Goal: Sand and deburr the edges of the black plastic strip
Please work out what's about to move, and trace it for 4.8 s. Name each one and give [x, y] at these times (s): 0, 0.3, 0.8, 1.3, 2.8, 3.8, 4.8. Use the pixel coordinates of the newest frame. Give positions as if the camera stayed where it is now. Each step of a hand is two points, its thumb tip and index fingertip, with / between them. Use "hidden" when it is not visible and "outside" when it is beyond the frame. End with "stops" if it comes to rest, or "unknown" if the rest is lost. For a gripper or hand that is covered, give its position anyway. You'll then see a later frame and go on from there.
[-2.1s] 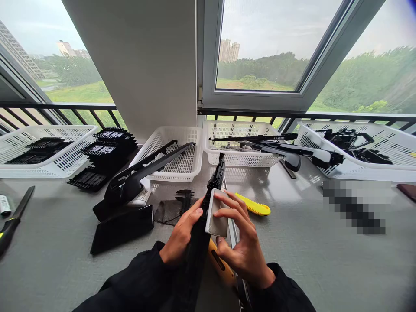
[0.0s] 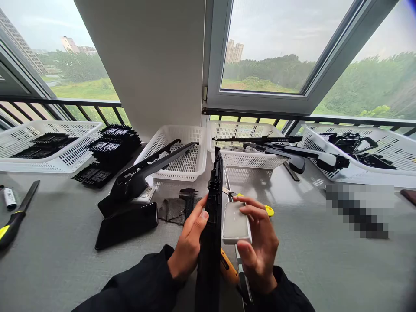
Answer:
long black plastic strip: [211, 236] [205, 239] [204, 238] [200, 237] [207, 216] [208, 225] [205, 219]
grey-white sanding block: [236, 224] [226, 229] [226, 221] [222, 227] [220, 212] [219, 195] [216, 199]
left hand: [207, 208]/[214, 194] [206, 204]/[212, 194] [207, 206]/[217, 197] [207, 205]/[215, 198] [206, 212]/[205, 194] [207, 216]/[209, 197] [214, 212]/[212, 191]
right hand: [240, 240]/[238, 213] [227, 254]/[230, 224] [225, 244]/[221, 221] [223, 249]/[215, 225] [221, 188]/[221, 209] [221, 214]/[223, 212] [212, 214]/[214, 190]

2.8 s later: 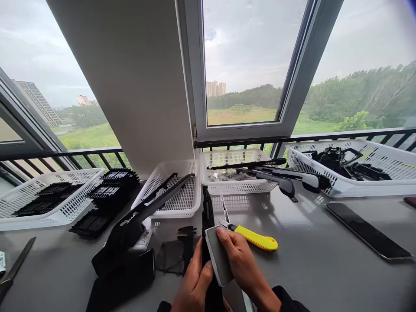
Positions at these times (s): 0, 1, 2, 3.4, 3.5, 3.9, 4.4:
long black plastic strip: [209, 260] [211, 271] [205, 266] [215, 270] [213, 268] [209, 267] [208, 268]
grey-white sanding block: [220, 255] [217, 235] [214, 239] [222, 230] [222, 229] [219, 233] [218, 239]
left hand: [207, 255]/[206, 232] [208, 260]/[210, 235] [212, 257]/[211, 229] [216, 273]/[223, 253] [213, 268]/[219, 242] [218, 264]/[219, 235] [217, 260]/[217, 234]
right hand: [216, 227]/[222, 250] [221, 257]/[222, 256] [213, 258]/[211, 229] [214, 242]/[219, 220] [216, 240]/[221, 218] [216, 248]/[216, 223] [215, 254]/[215, 226]

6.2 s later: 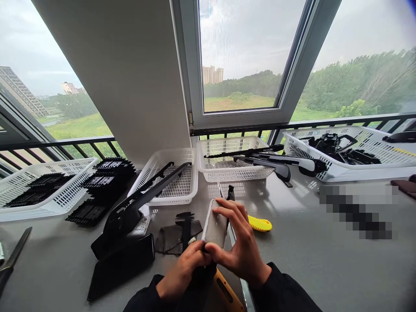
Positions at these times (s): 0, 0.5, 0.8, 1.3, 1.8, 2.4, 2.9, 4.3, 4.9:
long black plastic strip: [205, 260] [205, 262] [206, 258] [205, 250] [208, 248] [209, 250] [209, 249] [209, 261] [211, 261]
grey-white sanding block: [215, 224] [214, 224] [218, 221] [218, 219] [225, 223] [223, 219] [225, 221] [224, 226] [224, 225]
right hand: [207, 237]/[214, 211] [207, 237]/[213, 211] [213, 235]/[213, 212] [214, 231]/[214, 210] [218, 228]/[219, 210] [211, 231]/[216, 213] [218, 231]/[216, 217] [212, 235]/[219, 205] [213, 233]/[219, 207]

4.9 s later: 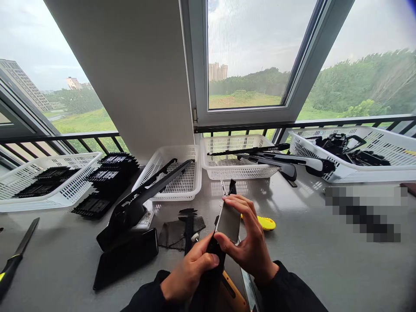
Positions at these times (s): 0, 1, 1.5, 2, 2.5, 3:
long black plastic strip: [214, 257] [221, 252] [207, 253] [223, 252] [221, 257] [214, 251]
grey-white sanding block: [228, 222] [229, 218] [224, 224] [230, 222] [224, 232] [223, 229]
left hand: [220, 258]/[231, 246] [221, 264]/[233, 236] [204, 226]/[221, 220] [230, 252]/[227, 223] [232, 257]/[234, 237] [230, 255]/[223, 221]
right hand: [216, 229]/[224, 204] [219, 222]/[225, 204] [217, 234]/[217, 221] [231, 218]/[229, 214] [216, 227]/[226, 224] [216, 236]/[225, 216]

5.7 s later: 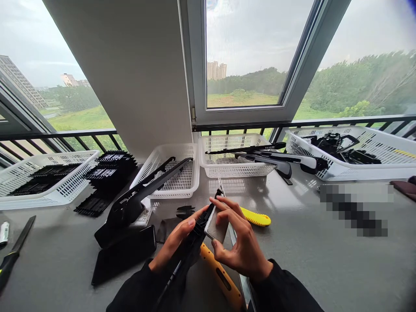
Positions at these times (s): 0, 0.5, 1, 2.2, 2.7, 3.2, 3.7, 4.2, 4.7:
long black plastic strip: [191, 247] [197, 252] hidden [194, 248] [184, 250] [195, 250] [194, 252] [195, 251] [201, 258]
grey-white sanding block: [215, 223] [218, 214] [220, 215] [217, 216] [219, 217] [216, 220] stops
left hand: [195, 218]/[211, 208] [202, 225]/[217, 209] unknown
right hand: [221, 236]/[222, 227] [218, 230]/[222, 224] [218, 225]/[222, 220] [218, 230]/[220, 224] [220, 230]/[221, 224] [216, 230]/[219, 225] [215, 231]/[209, 214] [210, 229]/[208, 212] [214, 229]/[208, 214]

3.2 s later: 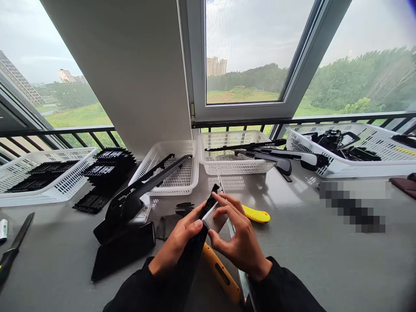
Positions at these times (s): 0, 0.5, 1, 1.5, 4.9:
long black plastic strip: [194, 246] [193, 248] [194, 247] [200, 254] [195, 248]
left hand: [200, 218]/[209, 201] [203, 221]/[212, 205] [205, 221]/[219, 210] [207, 224]/[217, 226] [201, 218]/[212, 202]
right hand: [215, 226]/[218, 222] [214, 227]/[208, 211] [209, 226]/[207, 209] [213, 225]/[207, 210] [218, 227]/[225, 217]

